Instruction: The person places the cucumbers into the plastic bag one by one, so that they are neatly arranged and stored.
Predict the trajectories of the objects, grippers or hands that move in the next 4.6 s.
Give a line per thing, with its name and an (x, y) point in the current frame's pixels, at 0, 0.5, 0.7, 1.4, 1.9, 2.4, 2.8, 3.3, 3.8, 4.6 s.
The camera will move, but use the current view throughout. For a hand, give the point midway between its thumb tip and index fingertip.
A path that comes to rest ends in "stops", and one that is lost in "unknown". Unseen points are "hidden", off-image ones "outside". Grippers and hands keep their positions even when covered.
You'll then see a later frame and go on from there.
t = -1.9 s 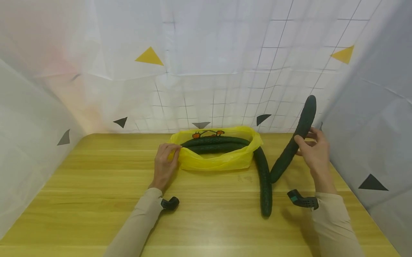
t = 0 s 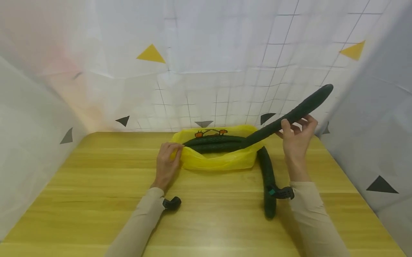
long dark green cucumber: (287, 120) (277, 121) (273, 121) (256, 123) (248, 125) (236, 127) (230, 131) (222, 136) (216, 140) (214, 148)
right hand: (297, 116) (283, 119) (280, 119) (262, 122) (253, 125) (242, 130) (235, 132) (224, 136) (220, 140) (217, 149)

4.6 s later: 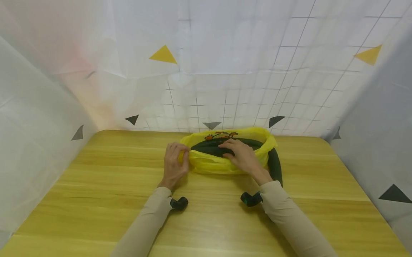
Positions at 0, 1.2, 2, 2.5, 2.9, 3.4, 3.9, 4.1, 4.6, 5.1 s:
right hand: (225, 151) (225, 156) (224, 155) (224, 155) (223, 156) (231, 150) (252, 152) (256, 151) (283, 142) (287, 155)

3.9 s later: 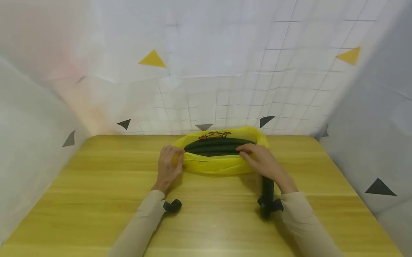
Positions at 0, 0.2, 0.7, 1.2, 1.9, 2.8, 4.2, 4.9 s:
long dark green cucumber: (268, 182) (268, 182) (268, 182) (268, 182) (269, 181) (270, 181) (284, 160) (291, 147)
right hand: (242, 152) (246, 150) (272, 141) (277, 154) (269, 164) (270, 165) (287, 145) (299, 135)

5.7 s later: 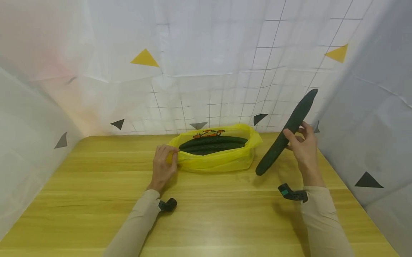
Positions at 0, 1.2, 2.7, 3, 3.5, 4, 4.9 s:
long dark green cucumber: (288, 133) (301, 119) (284, 116) (283, 116) (276, 118) (266, 120) (247, 124)
right hand: (296, 126) (307, 116) (285, 116) (284, 116) (278, 118) (270, 118) (251, 121)

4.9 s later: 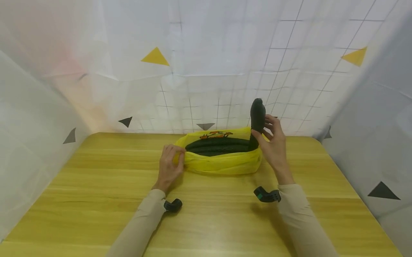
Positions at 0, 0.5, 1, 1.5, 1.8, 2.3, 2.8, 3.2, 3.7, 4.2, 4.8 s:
long dark green cucumber: (257, 126) (248, 130) (241, 131) (235, 132) (229, 132) (222, 133) (220, 138) (220, 141) (220, 146) stops
right hand: (261, 124) (250, 129) (243, 132) (237, 133) (231, 133) (228, 134) (227, 138) (226, 141) (224, 146) stops

